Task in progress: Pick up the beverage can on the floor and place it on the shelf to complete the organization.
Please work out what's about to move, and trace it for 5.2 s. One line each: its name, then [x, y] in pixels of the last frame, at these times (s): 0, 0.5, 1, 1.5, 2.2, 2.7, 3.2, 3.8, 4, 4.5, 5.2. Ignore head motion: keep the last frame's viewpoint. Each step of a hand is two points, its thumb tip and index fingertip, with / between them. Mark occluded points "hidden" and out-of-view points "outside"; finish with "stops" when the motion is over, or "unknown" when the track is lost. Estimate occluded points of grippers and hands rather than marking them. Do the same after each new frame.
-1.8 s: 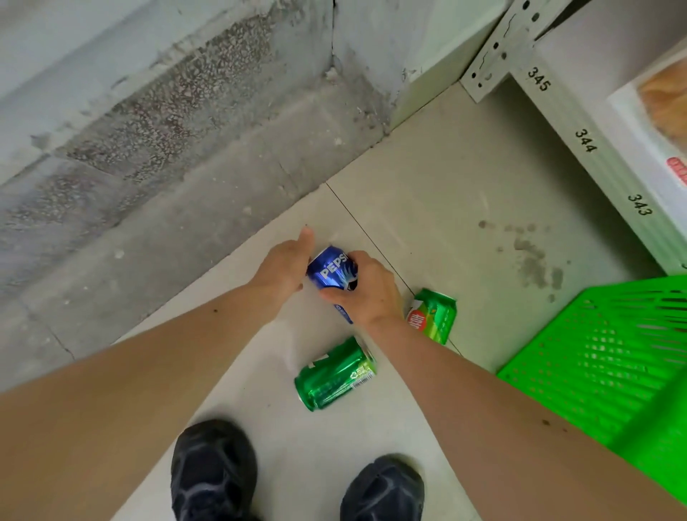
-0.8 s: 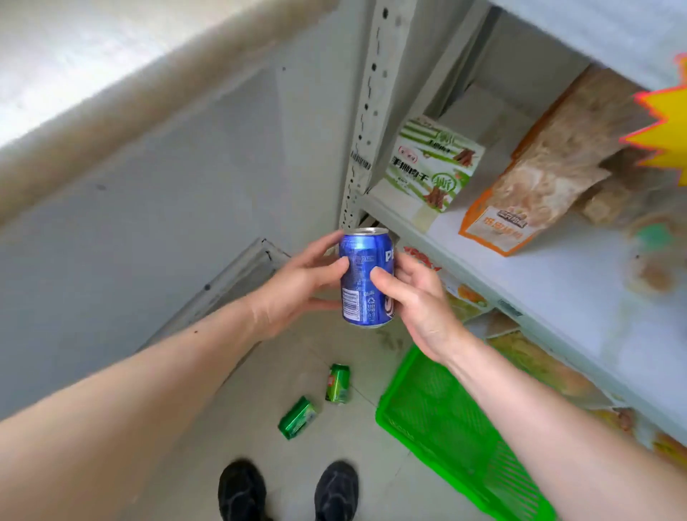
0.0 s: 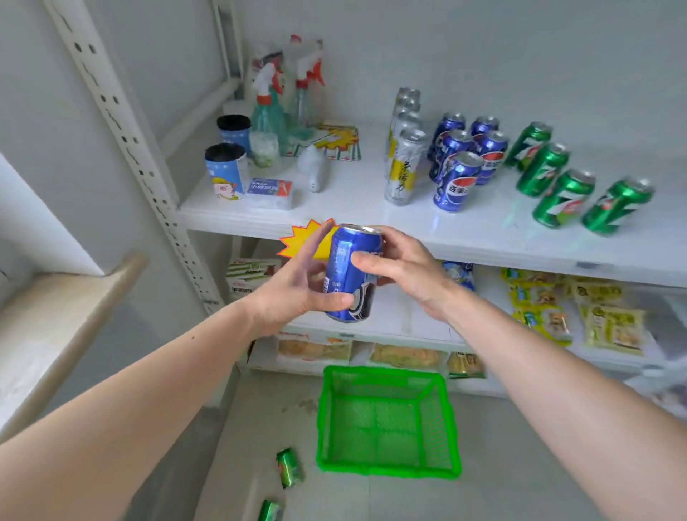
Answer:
blue Pepsi can: [352, 273] [488, 239] [525, 217] [530, 191] [509, 192] [501, 192] stops
left hand: [354, 302]/[337, 227] [519, 273]/[498, 215] [557, 240]/[537, 203] [557, 211]/[537, 172] [509, 165]/[502, 142] [502, 134]/[497, 121] [490, 121]/[488, 115] [464, 140]/[462, 132] [463, 140]/[461, 131] [466, 140]/[462, 133] [502, 117]/[498, 112]
right hand: [352, 258]/[352, 238] [511, 206]/[515, 191] [542, 173]/[538, 174] [535, 164]/[541, 167] [510, 170]/[528, 167] [496, 175]/[512, 163] [516, 130]/[530, 127] [481, 148]/[490, 135] [481, 149]/[490, 140] [481, 153]/[492, 141] [539, 111]/[539, 116]

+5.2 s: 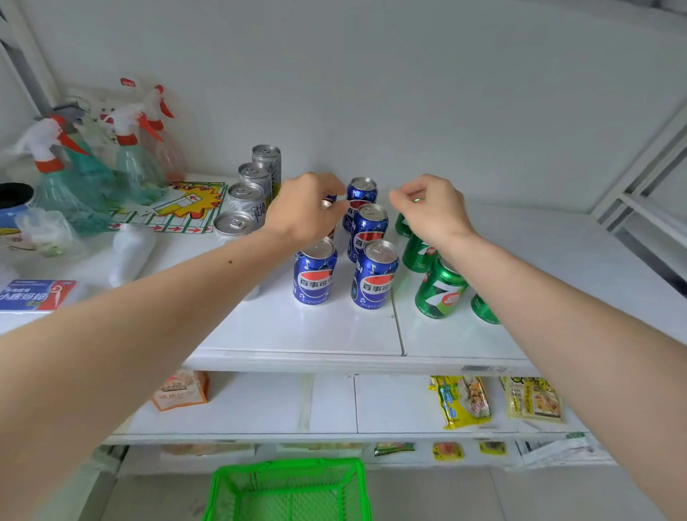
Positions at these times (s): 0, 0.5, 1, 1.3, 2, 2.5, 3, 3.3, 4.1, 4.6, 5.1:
green 7-Up can: hidden outside outside outside outside outside outside outside outside [657, 438] [637, 224]
left hand: [343, 199]/[343, 189] [289, 302]/[291, 288] [101, 497]/[112, 481] outside outside outside outside outside outside [577, 498]/[511, 382] [531, 320]/[499, 260]
right hand: [392, 190]/[398, 192] [349, 288]/[347, 283] [175, 473]/[177, 461] outside outside outside outside outside outside [647, 452]/[621, 348] [620, 219]/[622, 177]

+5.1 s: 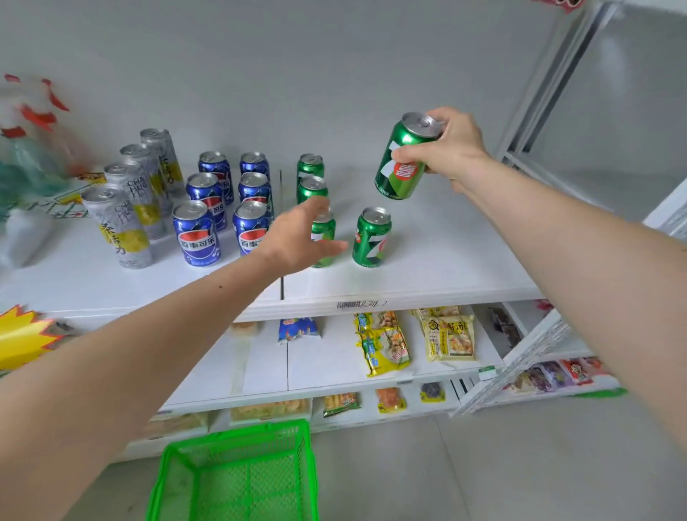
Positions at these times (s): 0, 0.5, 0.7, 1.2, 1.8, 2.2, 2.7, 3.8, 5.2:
green 7-Up can: [407, 157] [380, 171] [372, 190] [365, 203] stops
left hand: [347, 245]/[328, 202] [368, 215]/[346, 177] [364, 220]/[342, 180] [360, 230]/[339, 191] [358, 230]/[338, 194] [353, 224]/[329, 193] [115, 481]/[102, 451] outside outside
right hand: [388, 153]/[414, 124] [364, 168]/[378, 150] [358, 187]/[368, 172] [353, 211]/[359, 192] [351, 208]/[357, 184] [353, 162]/[356, 149] [144, 424]/[142, 410] outside outside

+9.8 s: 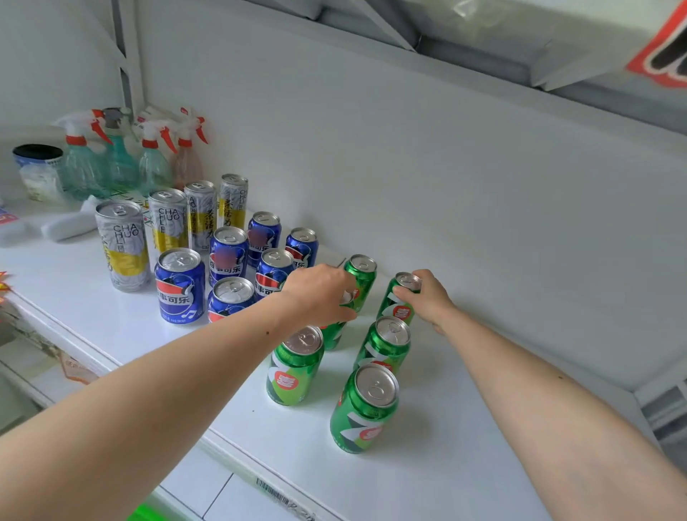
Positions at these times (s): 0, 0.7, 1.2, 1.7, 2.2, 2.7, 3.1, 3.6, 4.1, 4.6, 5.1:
left hand: [358, 308]/[353, 286] [391, 268]/[379, 259] [389, 275]/[395, 286] [398, 277]/[393, 273] [388, 330]/[378, 329] [383, 323]/[386, 316] [380, 326]/[377, 306] [367, 383]/[366, 368] [367, 372]/[370, 349] [297, 330]/[283, 330] [296, 337]/[293, 328]
right hand: [394, 288]/[409, 278] [440, 274]/[441, 287] [420, 289]/[421, 294] [425, 288]/[434, 289] [406, 330]/[400, 346] [408, 329]/[403, 343] [412, 324]/[402, 345] [386, 373]/[382, 386] [393, 369]/[390, 409] [315, 329]/[323, 354] [311, 338]/[318, 363]

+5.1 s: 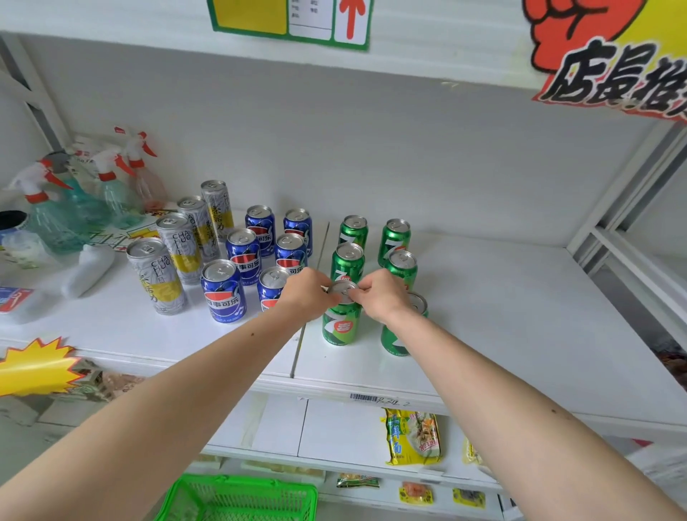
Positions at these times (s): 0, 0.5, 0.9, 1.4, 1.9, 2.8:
left hand: [341, 294]/[333, 289] [344, 254]/[336, 246] [348, 256]/[341, 257] [291, 216]/[291, 222] [237, 263]/[240, 245] [228, 297]/[224, 249]
right hand: [350, 291]/[366, 304] [356, 245]/[365, 255] [357, 252]/[363, 257] [335, 221]/[340, 226] [259, 268]/[276, 264] [253, 301]/[276, 265]

